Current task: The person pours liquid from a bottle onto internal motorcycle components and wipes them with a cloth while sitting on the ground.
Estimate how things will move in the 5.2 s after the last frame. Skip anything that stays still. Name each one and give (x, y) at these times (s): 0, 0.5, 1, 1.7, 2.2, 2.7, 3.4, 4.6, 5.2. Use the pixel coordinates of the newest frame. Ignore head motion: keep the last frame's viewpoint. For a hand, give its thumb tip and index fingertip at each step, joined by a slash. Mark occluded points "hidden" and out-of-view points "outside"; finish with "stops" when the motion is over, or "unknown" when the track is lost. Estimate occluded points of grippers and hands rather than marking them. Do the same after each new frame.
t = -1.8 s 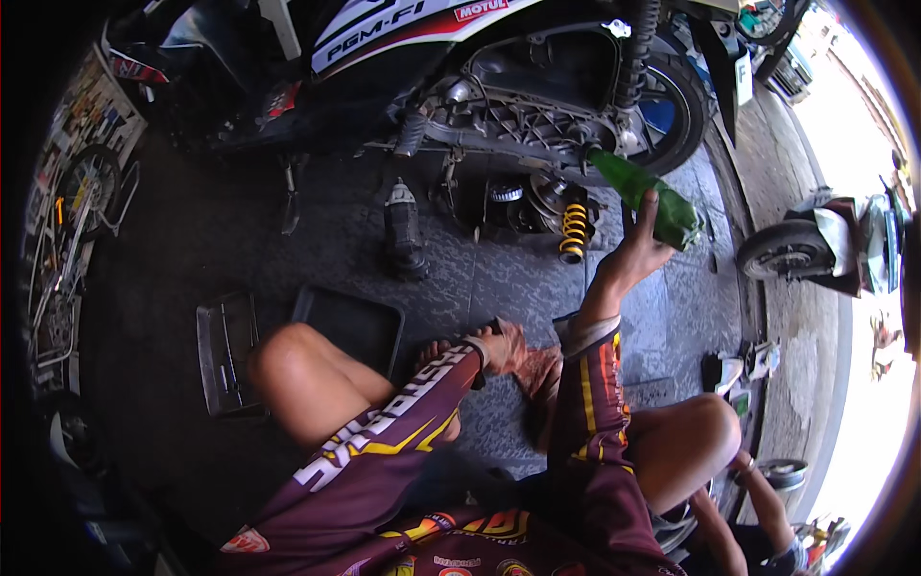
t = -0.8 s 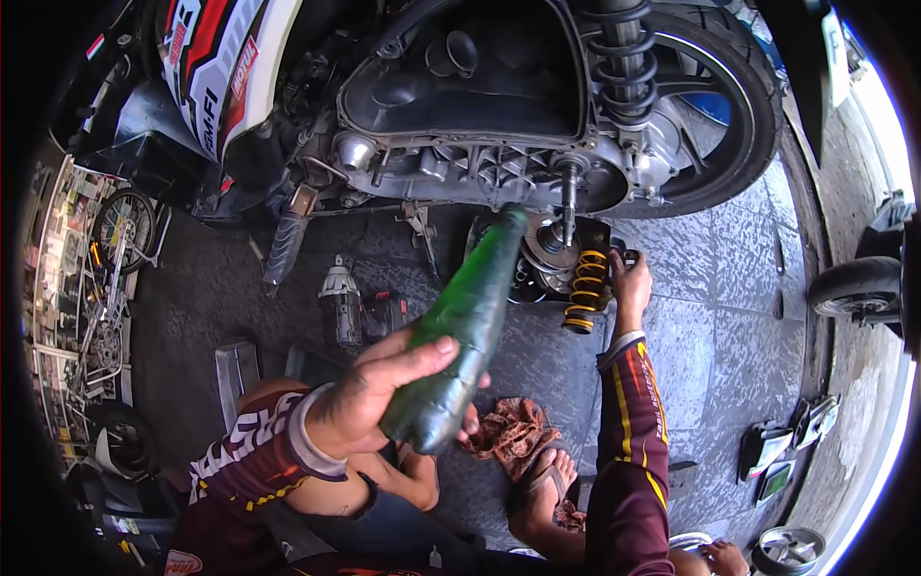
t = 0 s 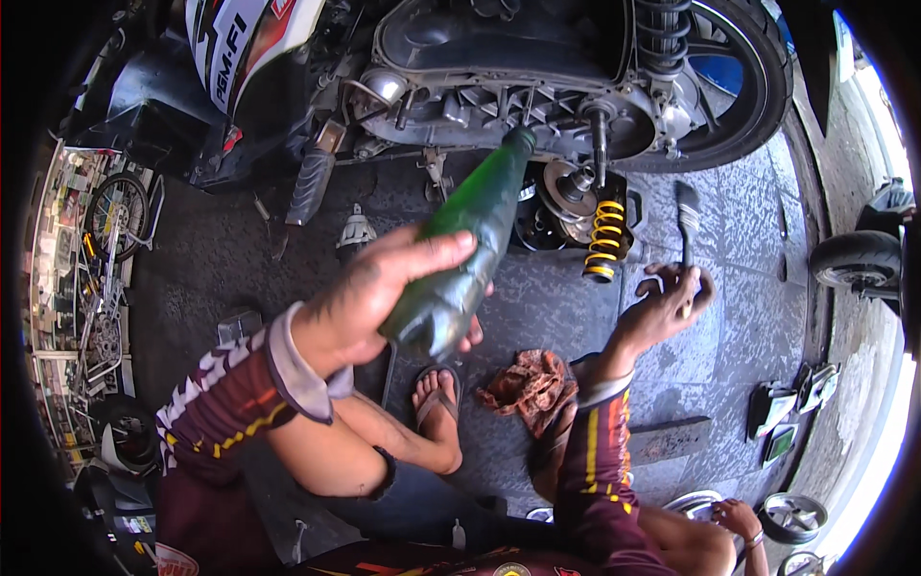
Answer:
green plastic bottle: (463, 245) (454, 236) (472, 252) (439, 214) (458, 221) (457, 260) (439, 229) (451, 228) (454, 227)
small cleaning brush: (686, 238) (563, 170) (625, 146) (586, 151) (579, 174) (567, 251) (573, 235) (567, 247) (573, 247)
left hand: (465, 235)/(484, 254) (450, 215)/(476, 243) (479, 230)/(497, 256) (430, 188)/(460, 216) (455, 200)/(473, 230) (450, 284)/(444, 255) (423, 261)/(424, 214) (435, 261)/(434, 213) (438, 260)/(439, 214)
right hand: (695, 270)/(694, 267) (553, 160)/(549, 157) (620, 137)/(606, 131) (575, 148)/(562, 146) (577, 168)/(564, 167) (558, 244)/(553, 235) (569, 226)/(556, 225) (557, 247)/(557, 236) (568, 242)/(562, 236)

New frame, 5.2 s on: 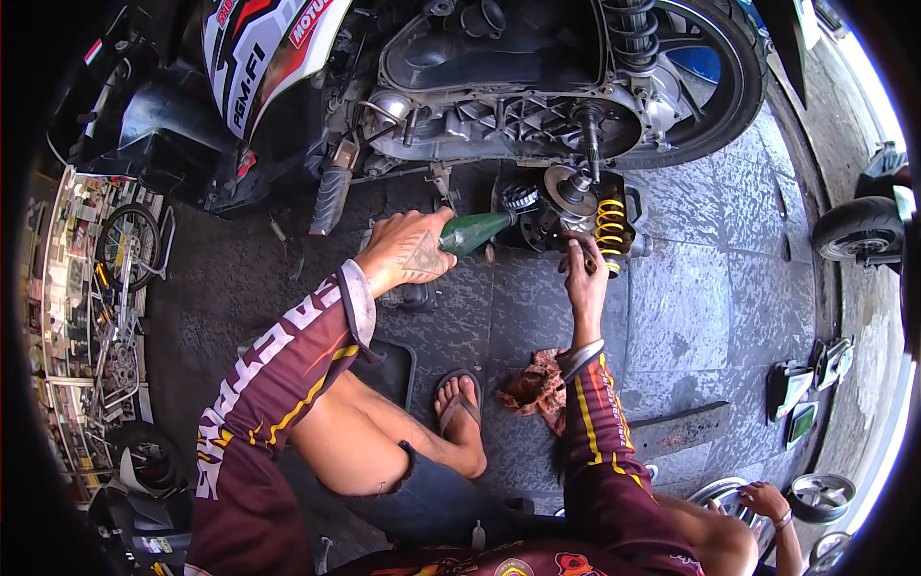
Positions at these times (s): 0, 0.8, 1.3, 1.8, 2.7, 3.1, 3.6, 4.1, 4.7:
green plastic bottle: (463, 233) (452, 237) (462, 246) (485, 233) (486, 226) (495, 212) (487, 197) (455, 179) (486, 180)
small cleaning brush: (577, 245) (546, 238) (530, 219) (539, 222) (557, 226) (589, 229) (602, 219) (574, 168) (644, 176)
left hand: (450, 265)/(449, 223) (438, 265)/(434, 224) (447, 269)/(450, 229) (462, 246)/(463, 239) (458, 240)/(464, 221) (462, 225)/(476, 203) (474, 222)/(471, 185) (462, 180)/(455, 167) (490, 183)/(488, 182)
right hand: (572, 241)/(565, 236) (543, 236)/(541, 233) (522, 227)/(535, 211) (515, 224)/(521, 218) (550, 222)/(554, 218) (576, 224)/(575, 224) (595, 215)/(591, 203) (563, 162)/(558, 156) (637, 168)/(632, 163)

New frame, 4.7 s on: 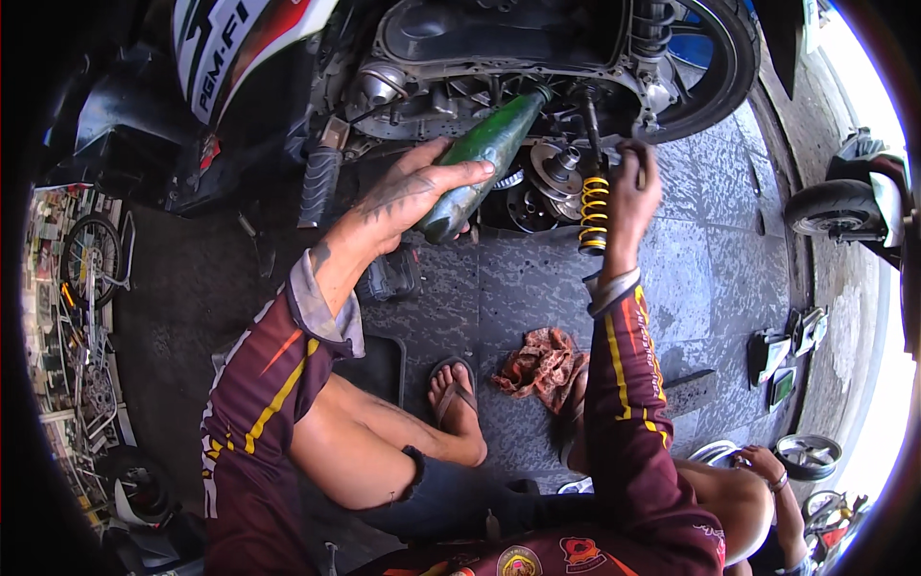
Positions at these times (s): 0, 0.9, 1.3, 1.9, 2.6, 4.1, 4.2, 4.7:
green plastic bottle: (481, 164) (456, 169) (432, 169) (418, 171) (446, 173) (374, 196) stops
small cleaning brush: (633, 156) (538, 132) hidden hidden (542, 160) (436, 146) (441, 145) (443, 126)
left hand: (490, 168)/(479, 166) (468, 160)/(460, 165) (428, 156)/(438, 168) (413, 154)/(428, 171) (447, 153)/(454, 169) (357, 181)/(387, 193) stops
right hand: (626, 148)/(621, 143) (524, 134)/(524, 125) (574, 128)/(565, 124) (537, 141)/(526, 137) (531, 161)/(524, 158) (425, 141)/(415, 141) (427, 140)/(418, 140) (429, 131)/(424, 124)

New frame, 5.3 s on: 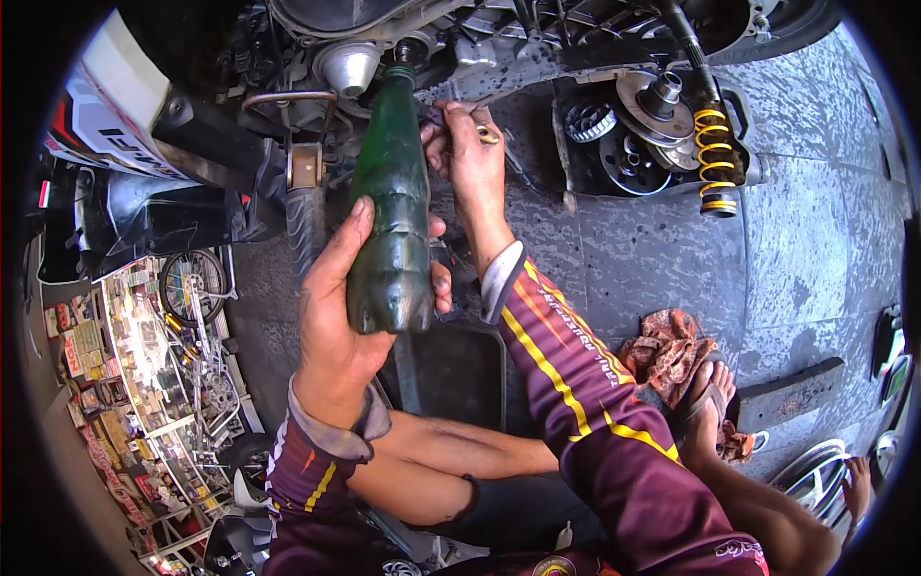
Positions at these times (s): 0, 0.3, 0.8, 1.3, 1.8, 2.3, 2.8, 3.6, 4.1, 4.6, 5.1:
green plastic bottle: (390, 206) (391, 216) (384, 227) (391, 226) (392, 256) (409, 256) (398, 263) (390, 260) (400, 252) (409, 240) (409, 228)
small cleaning brush: (460, 124) (494, 126) (435, 58) (445, 48) (453, 67) (441, 64) (429, 62) (433, 130) (455, 103) (478, 95) (487, 86)
left hand: (341, 203)/(407, 196) (344, 214)/(408, 202) (342, 230)/(403, 219) (355, 225)/(406, 212) (350, 280)/(418, 258) (355, 276)/(428, 257) (349, 273)/(421, 253) (338, 272)/(413, 252) (350, 263)/(418, 245) (346, 251)/(423, 232) (335, 237)/(427, 220)
right hand: (449, 101)/(434, 107) (487, 103)/(475, 111) (426, 41)/(420, 64) (440, 33)/(428, 54) (455, 45)/(438, 61) (423, 46)/(423, 59) (408, 55)/(419, 56) (433, 124)/(421, 117) (452, 102)/(451, 95) (468, 90)/(458, 88) (475, 88)/(465, 84)

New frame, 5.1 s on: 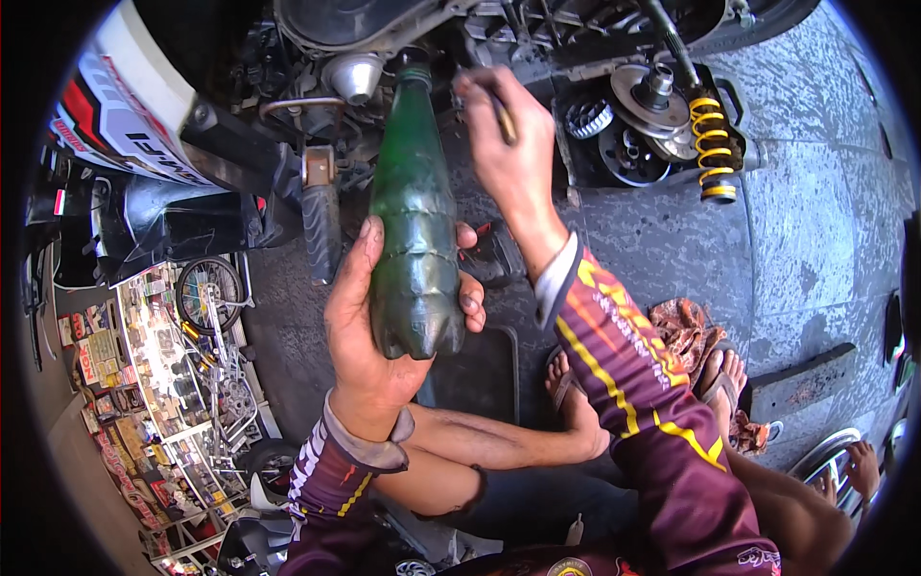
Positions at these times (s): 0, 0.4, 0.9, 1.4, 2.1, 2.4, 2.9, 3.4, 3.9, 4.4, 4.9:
green plastic bottle: (414, 219) (407, 231) (408, 225) (402, 219) (393, 219) (397, 218) (428, 174) (412, 176) (397, 169) (370, 178) (369, 177)
small cleaning brush: (484, 89) (504, 77) (543, 95) (604, 80) (510, 89) (513, 96) (529, 88) (568, 76) (494, 90) (518, 82) (589, 57)
left hand: (348, 228)/(431, 211) (348, 232)/(429, 218) (346, 237)/(424, 220) (348, 219)/(425, 205) (342, 221)/(418, 206) (346, 212)/(420, 201) (387, 183)/(444, 175) (395, 211)/(419, 172) (435, 250)/(403, 174) (435, 267)/(385, 173) (427, 265)/(393, 178)
right hand: (473, 91)/(464, 89) (490, 80)/(480, 79) (528, 127)/(517, 123) (585, 89)/(575, 89) (501, 97)/(493, 97) (502, 100)/(490, 104) (528, 99)/(520, 97) (566, 89)/(552, 87) (493, 91)/(481, 89) (510, 80)/(495, 80) (612, 59)/(594, 56)

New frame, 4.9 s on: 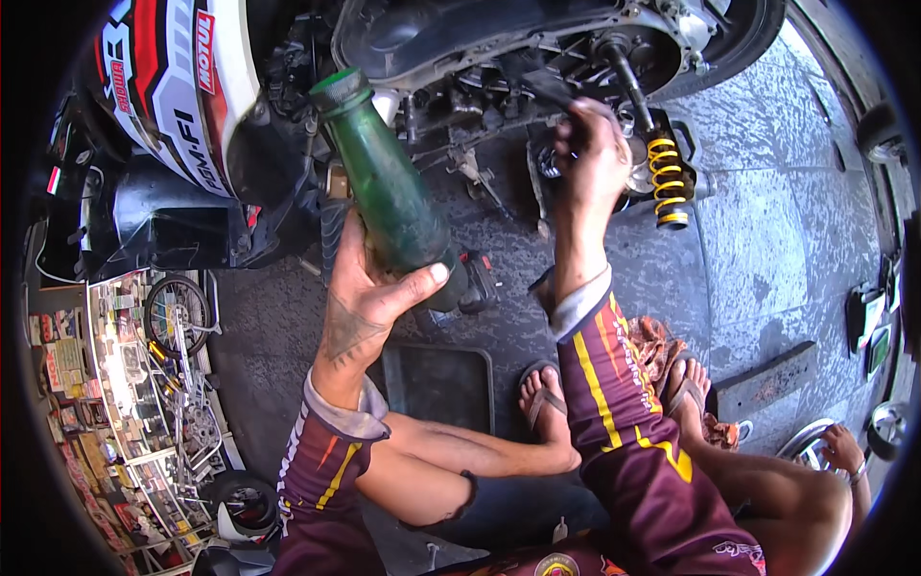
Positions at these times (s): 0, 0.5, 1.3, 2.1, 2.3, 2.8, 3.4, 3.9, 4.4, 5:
green plastic bottle: (389, 194) (390, 190) (382, 199) (388, 188) (379, 195) (406, 184) (406, 176) (396, 181) (401, 175) (410, 176)
small cleaning brush: (568, 107) (583, 122) (580, 126) (627, 133) (633, 141) (653, 147) (689, 132) (693, 91) (699, 98) (627, 116)
left hand: (436, 271)/(405, 198) (433, 267)/(403, 195) (428, 266)/(403, 198) (429, 260)/(407, 192) (426, 260)/(400, 191) (440, 253)/(413, 180) (438, 250)/(408, 177) (439, 254)/(409, 184) (445, 254)/(416, 186) (449, 253)/(417, 183)
right hand: (587, 108)/(573, 106) (573, 126)/(563, 125) (579, 117)/(569, 114) (614, 122)/(603, 117) (631, 132)/(622, 125) (650, 133)/(645, 133) (680, 124)/(675, 123) (681, 97)/(676, 93) (694, 102)/(688, 94) (649, 133)/(637, 129)

